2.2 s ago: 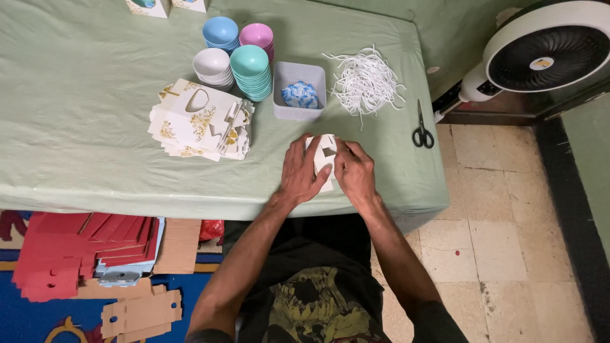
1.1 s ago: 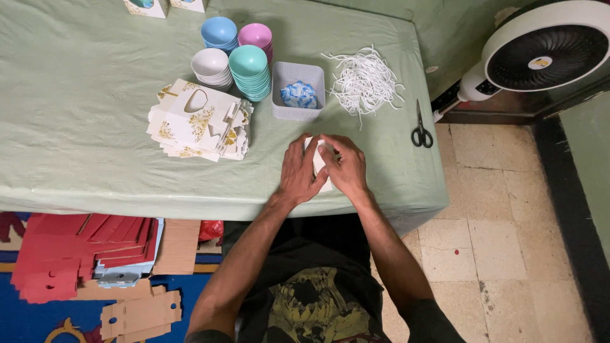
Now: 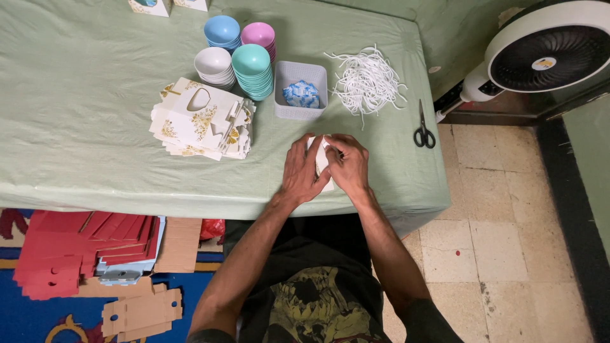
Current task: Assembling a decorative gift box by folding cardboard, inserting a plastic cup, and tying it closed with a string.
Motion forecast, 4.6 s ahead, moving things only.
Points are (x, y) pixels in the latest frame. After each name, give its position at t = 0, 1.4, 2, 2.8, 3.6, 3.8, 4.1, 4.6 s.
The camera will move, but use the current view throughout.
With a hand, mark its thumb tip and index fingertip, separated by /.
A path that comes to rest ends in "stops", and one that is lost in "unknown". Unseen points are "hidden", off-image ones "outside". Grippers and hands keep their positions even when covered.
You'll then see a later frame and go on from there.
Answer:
left hand: (331, 168)/(322, 137) (335, 172)/(321, 136) (335, 172)/(321, 137) (333, 172)/(328, 144) (335, 173)/(321, 156) stops
right hand: (329, 147)/(325, 137) (335, 152)/(326, 141) (334, 157)/(329, 146) (338, 158)/(331, 149) (337, 158)/(337, 155) (338, 157)/(338, 155) (336, 158)/(335, 159) (338, 152)/(337, 143)

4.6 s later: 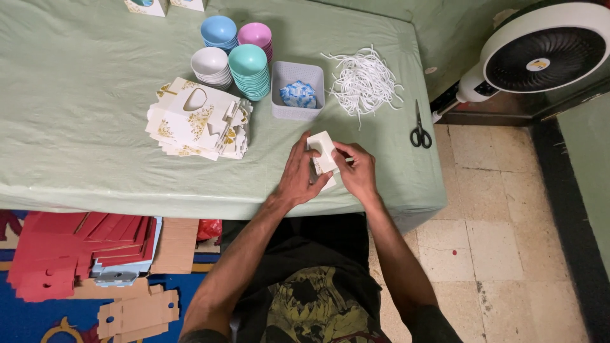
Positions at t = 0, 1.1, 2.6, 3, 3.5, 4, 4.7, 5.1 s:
white and gold cardboard gift box: (323, 156) (322, 156) (307, 149) (326, 152) (310, 142) (299, 146) stops
left hand: (331, 173)/(317, 155) (333, 173)/(319, 143) (281, 139)/(294, 145) (294, 141)/(304, 153) (282, 147)/(288, 135) (280, 165)/(281, 150) (281, 163)/(277, 151) (282, 164)/(278, 154)
right hand: (335, 152)/(334, 143) (322, 149)/(327, 134) (329, 159)/(329, 149) (349, 155)/(349, 146) (338, 162)/(330, 151) (316, 176)/(316, 160) (280, 91)/(275, 76) (259, 75)/(258, 74)

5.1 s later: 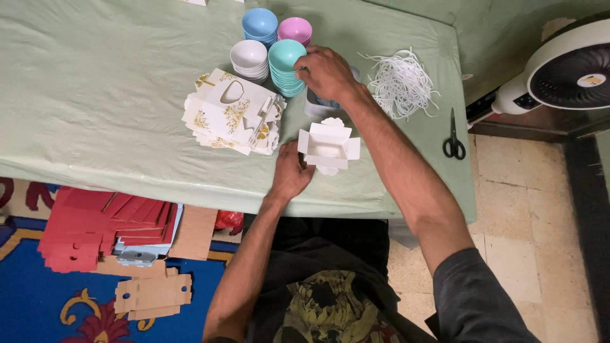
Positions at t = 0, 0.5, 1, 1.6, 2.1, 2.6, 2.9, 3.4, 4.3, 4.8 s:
teal plastic cup: (287, 54) (285, 50) (330, 92) (339, 147) (341, 139) (331, 150) stops
right hand: (297, 71)/(296, 70) (293, 65)/(291, 63) (337, 117)/(343, 105) (351, 162)/(352, 145) (352, 160)/(356, 137) (338, 178)/(345, 157) (337, 182)/(338, 158) (340, 180)/(340, 155) (359, 113)/(355, 103) (334, 99)/(329, 94)

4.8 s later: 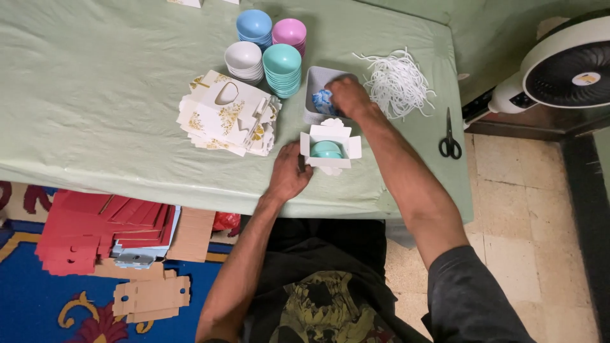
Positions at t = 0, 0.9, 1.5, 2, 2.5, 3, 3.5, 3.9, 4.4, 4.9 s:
small blue and white packet: hidden (328, 99) (357, 112) (345, 100) (375, 102) (336, 150) (334, 154) (330, 154) hidden hidden
right hand: (331, 99)/(326, 94) (337, 97)/(327, 95) (362, 106)/(358, 108) (352, 95)/(349, 96) (376, 104)/(381, 95) (342, 149)/(338, 146) (341, 154)/(336, 154) (341, 153)/(334, 152) (341, 153)/(336, 148) (393, 121)/(397, 118)

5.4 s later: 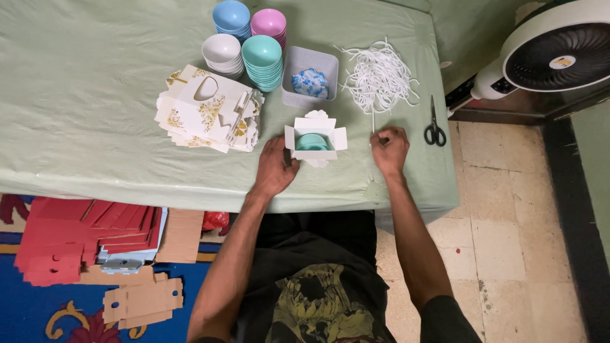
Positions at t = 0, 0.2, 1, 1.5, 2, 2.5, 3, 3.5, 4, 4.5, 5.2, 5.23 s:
white and gold cardboard gift box: (315, 139) (315, 139) (315, 139) (315, 139) (314, 139) (315, 139) (314, 140) (315, 138) (320, 135) (307, 129) stops
white string: hidden hidden hidden (399, 100) (400, 162) (400, 162) (400, 162) (401, 148) (394, 140) (390, 146) stops
white string: (374, 122) (370, 136) (363, 140) (363, 140) (363, 140) (365, 138) (351, 106) (360, 108) stops
left hand: (295, 160)/(294, 143) (294, 160)/(293, 142) (295, 161)/(294, 143) (295, 160)/(294, 141) (294, 161)/(293, 144) (294, 161)/(293, 144) (294, 161)/(292, 145) (293, 162)/(289, 130) (340, 163)/(329, 140) (316, 148)/(316, 143) stops
right hand: (374, 135)/(378, 137) (369, 148)/(373, 148) (366, 93)/(365, 89) (397, 103)/(409, 87) (404, 157)/(411, 145) (354, 165)/(352, 157) (347, 118)/(353, 101) (370, 174)/(367, 170) (344, 152)/(341, 148) (324, 154)/(324, 148) (321, 145)/(322, 140) (321, 145)/(323, 140)

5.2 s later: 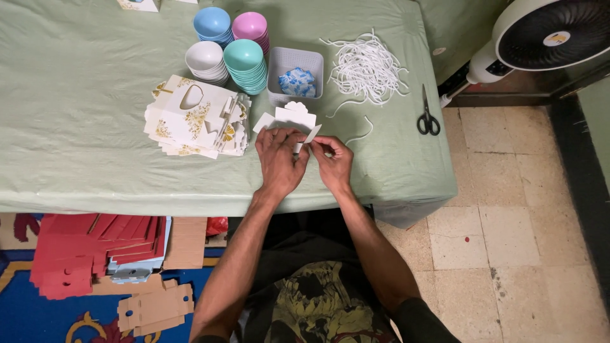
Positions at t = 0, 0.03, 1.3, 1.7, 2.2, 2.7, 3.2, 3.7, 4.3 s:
white and gold cardboard gift box: (294, 128) (294, 128) (299, 128) (299, 128) (300, 129) (304, 134) (309, 135) (301, 138) (302, 135)
white string: (356, 139) (356, 139) (351, 146) (347, 150) (344, 152) (319, 159) (319, 138) (340, 150) (342, 150)
left hand: (306, 146)/(306, 140) (307, 146)/(306, 139) (311, 144)/(312, 144) (313, 135)/(308, 140) (310, 141)/(307, 142) (297, 129)/(296, 128) (283, 120)/(289, 121) (284, 124)/(287, 122) (284, 127)/(279, 116)
right hand: (311, 143)/(312, 138) (311, 143)/(313, 138) (316, 154)/(315, 151) (316, 148)/(316, 145) (321, 148)/(317, 148) (322, 147)/(320, 146) (335, 139)/(347, 124) (296, 126)/(290, 122) (297, 134)/(293, 132)

